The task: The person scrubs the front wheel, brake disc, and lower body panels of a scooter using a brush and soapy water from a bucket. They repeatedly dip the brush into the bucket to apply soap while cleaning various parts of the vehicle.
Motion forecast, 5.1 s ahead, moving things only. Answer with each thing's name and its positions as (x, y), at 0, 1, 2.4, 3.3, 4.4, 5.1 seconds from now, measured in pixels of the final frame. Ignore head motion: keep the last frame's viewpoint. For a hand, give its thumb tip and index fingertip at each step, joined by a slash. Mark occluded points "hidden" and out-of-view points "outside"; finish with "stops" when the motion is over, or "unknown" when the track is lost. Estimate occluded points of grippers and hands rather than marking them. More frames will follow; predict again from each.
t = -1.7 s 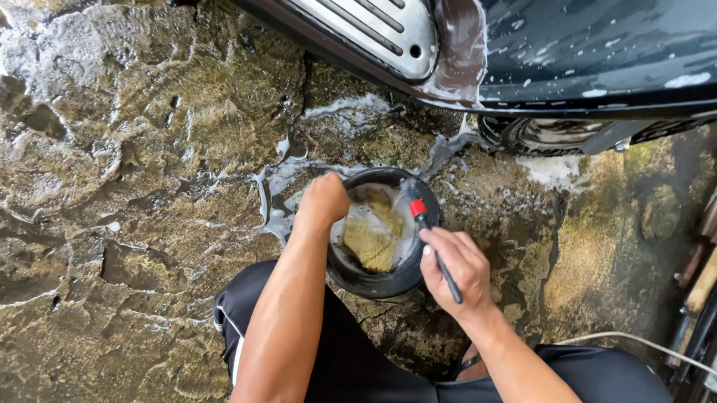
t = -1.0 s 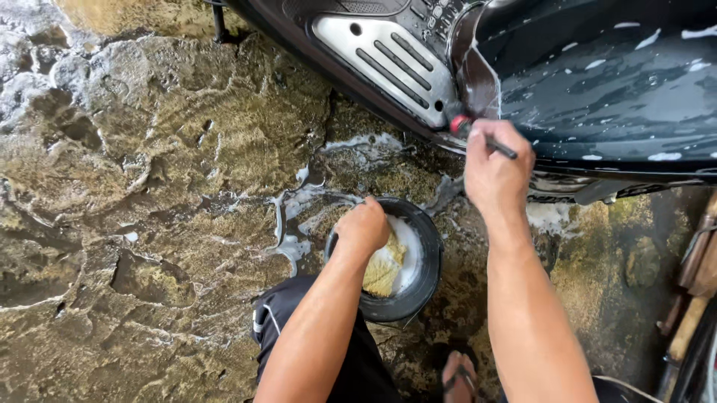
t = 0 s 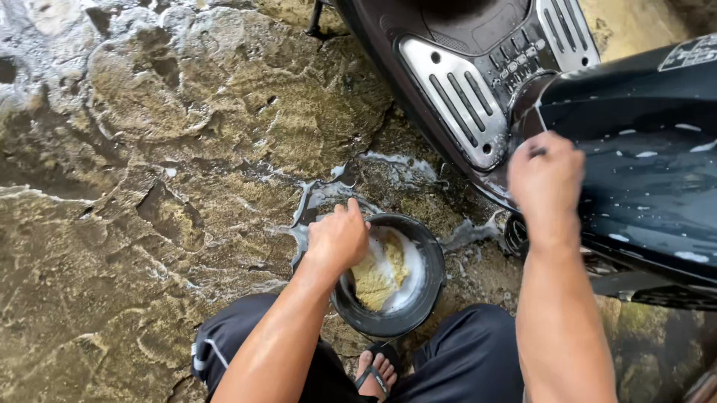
black detailing brush with red collar: (531, 153) (536, 155) (533, 149) (530, 92) (540, 135) (524, 149)
black plastic bucket: (387, 275) (387, 275) (334, 237) stops
left hand: (369, 223)/(352, 215) (343, 244)/(347, 231) (343, 192)/(340, 169) (317, 174)/(312, 153) (309, 170)/(307, 148) (325, 178)/(323, 159)
right hand: (531, 144)/(520, 150) (536, 150)/(526, 159) (548, 138)/(535, 149) (534, 83)/(533, 85) (537, 142)/(532, 135) (518, 152)/(516, 143)

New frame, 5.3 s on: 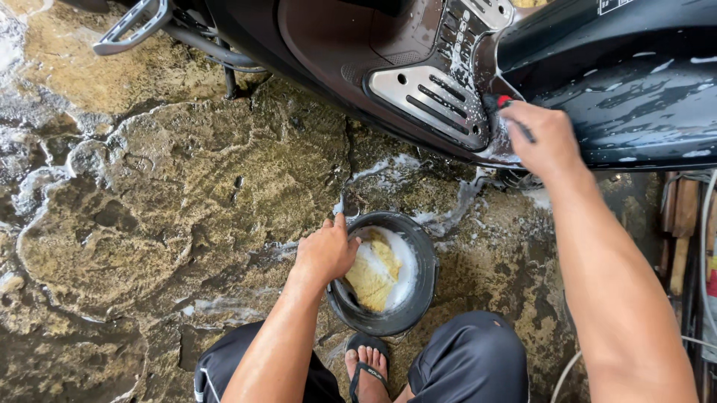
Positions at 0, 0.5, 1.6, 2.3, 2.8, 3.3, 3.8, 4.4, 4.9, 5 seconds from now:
black detailing brush with red collar: (513, 115) (514, 105) (521, 154) (468, 121) (447, 91) (421, 64) (433, 69) (453, 218) (375, 266) (377, 262)
left hand: (357, 240)/(339, 219) (350, 235)/(330, 213) (356, 235)/(336, 214) (356, 240)/(337, 222) (356, 242)/(338, 223) (348, 239)/(326, 214) (352, 237)/(331, 221) (334, 240)/(313, 221) (338, 235)/(330, 228) (335, 235)/(328, 231)
right hand: (509, 125)/(499, 117) (513, 106)/(502, 97) (520, 154)/(508, 150) (464, 115)/(455, 113) (446, 85)/(436, 82) (415, 54)/(406, 61) (431, 61)/(422, 62) (449, 213)/(437, 211) (368, 268)/(363, 262) (374, 266)/(367, 261)

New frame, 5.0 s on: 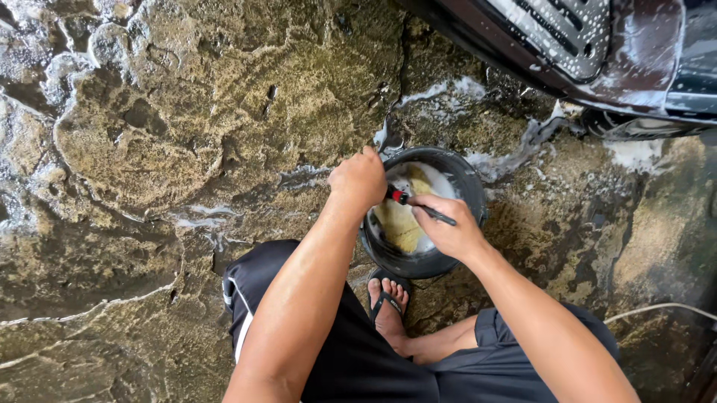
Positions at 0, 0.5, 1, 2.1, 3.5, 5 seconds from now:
black detailing brush with red collar: (419, 206) (623, 56) outside outside outside outside
black plastic bucket: (422, 213) (421, 218) (404, 208) (384, 189) stops
left hand: (374, 168)/(366, 162) (369, 203)/(360, 191) (355, 167)/(348, 171) (375, 135)/(341, 108) (398, 113)/(375, 72) (402, 111)/(379, 83)
right hand: (414, 210)/(407, 204) (635, 43)/(623, 45) outside outside outside outside

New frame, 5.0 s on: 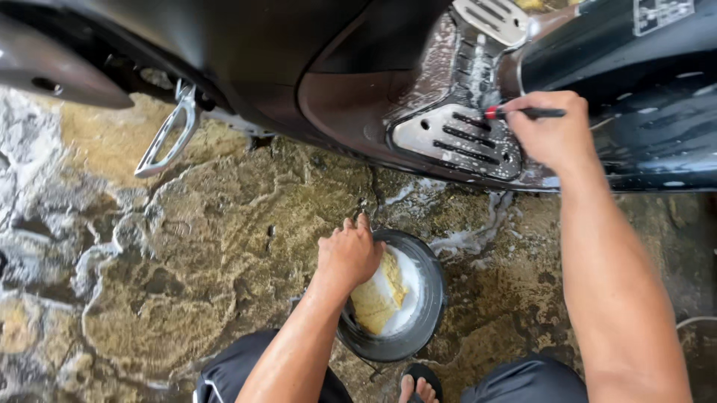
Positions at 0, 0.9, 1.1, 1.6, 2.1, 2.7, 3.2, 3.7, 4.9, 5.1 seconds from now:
black detailing brush with red collar: (518, 113) (506, 82) (505, 81) (517, 88) (547, 145) (522, 143) (441, 132) (402, 140) (418, 285) (398, 284)
left hand: (384, 241)/(361, 221) (383, 243)/(358, 214) (381, 245)/(358, 219) (376, 245)/(351, 215) (375, 243)/(350, 213) (378, 243)/(355, 213) (371, 247)/(349, 219) (363, 247)/(342, 220) (351, 238)/(338, 214) (366, 239)/(350, 212)
right hand: (511, 110)/(503, 107) (503, 74)/(495, 77) (496, 78)/(491, 82) (516, 81)/(512, 84) (548, 140)/(539, 138) (517, 137)/(504, 134) (434, 126)/(425, 126) (405, 139)/(393, 129) (416, 289)/(408, 282) (396, 286)/(393, 280)

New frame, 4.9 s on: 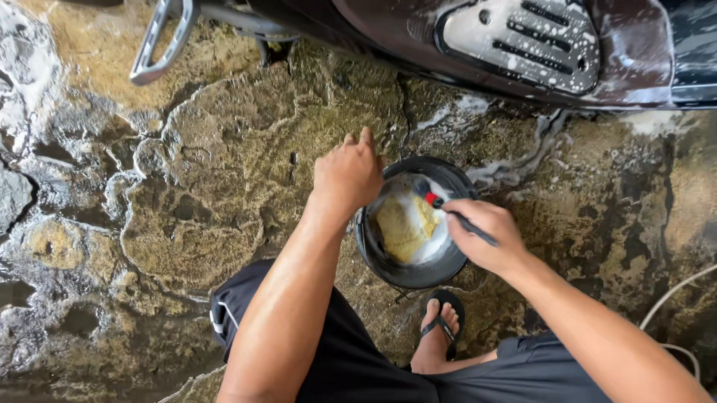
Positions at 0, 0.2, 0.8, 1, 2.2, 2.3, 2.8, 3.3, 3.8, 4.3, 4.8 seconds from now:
black detailing brush with red collar: (454, 214) (429, 213) (459, 199) (541, 138) (473, 20) (427, 46) (498, 75) (535, 82) (535, 121) (515, 156) (531, 146)
left hand: (380, 163)/(365, 135) (397, 164)/(379, 132) (399, 153)/(379, 125) (370, 139)/(355, 114) (376, 163)/(354, 137) (377, 164)/(356, 136) (376, 163)/(355, 138) (380, 161)/(360, 137) (386, 163)/(368, 138) (397, 167)/(381, 142) (435, 189)/(420, 165)
right hand: (451, 219)/(442, 210) (427, 215)/(424, 209) (455, 206)/(443, 207) (538, 130)/(526, 133) (475, 14)/(465, 2) (423, 51)/(414, 36) (492, 66)/(483, 62) (532, 76)/(521, 70) (527, 116)/(525, 110) (517, 154)/(512, 151) (526, 147)/(520, 143)

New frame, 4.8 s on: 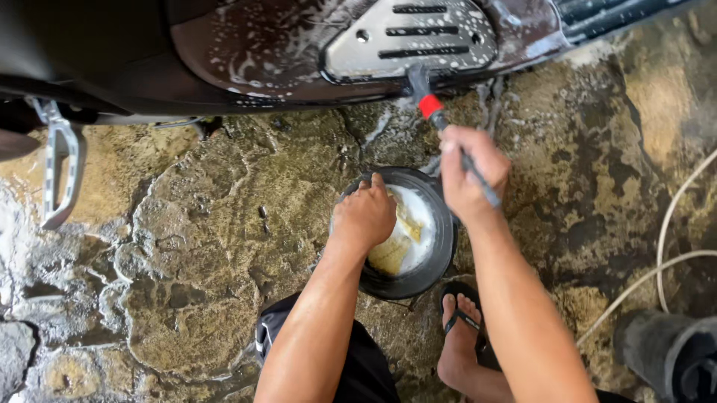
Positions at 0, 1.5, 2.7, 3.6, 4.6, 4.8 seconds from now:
black detailing brush with red collar: (450, 137) (512, 116) (366, 259) (360, 259) (386, 149) (403, 135)
black plastic bucket: (398, 233) (398, 233) (384, 239) (334, 264) stops
left hand: (392, 200)/(373, 180) (373, 261)/(339, 230) (332, 239)/(320, 213) (284, 250)/(271, 222) (279, 235)/(256, 208) (276, 237)/(254, 211)
right hand: (446, 140)/(441, 137) (510, 110)/(502, 104) (364, 258)/(358, 258) (357, 263)/(352, 260) (384, 149)/(378, 151) (404, 133)/(397, 130)

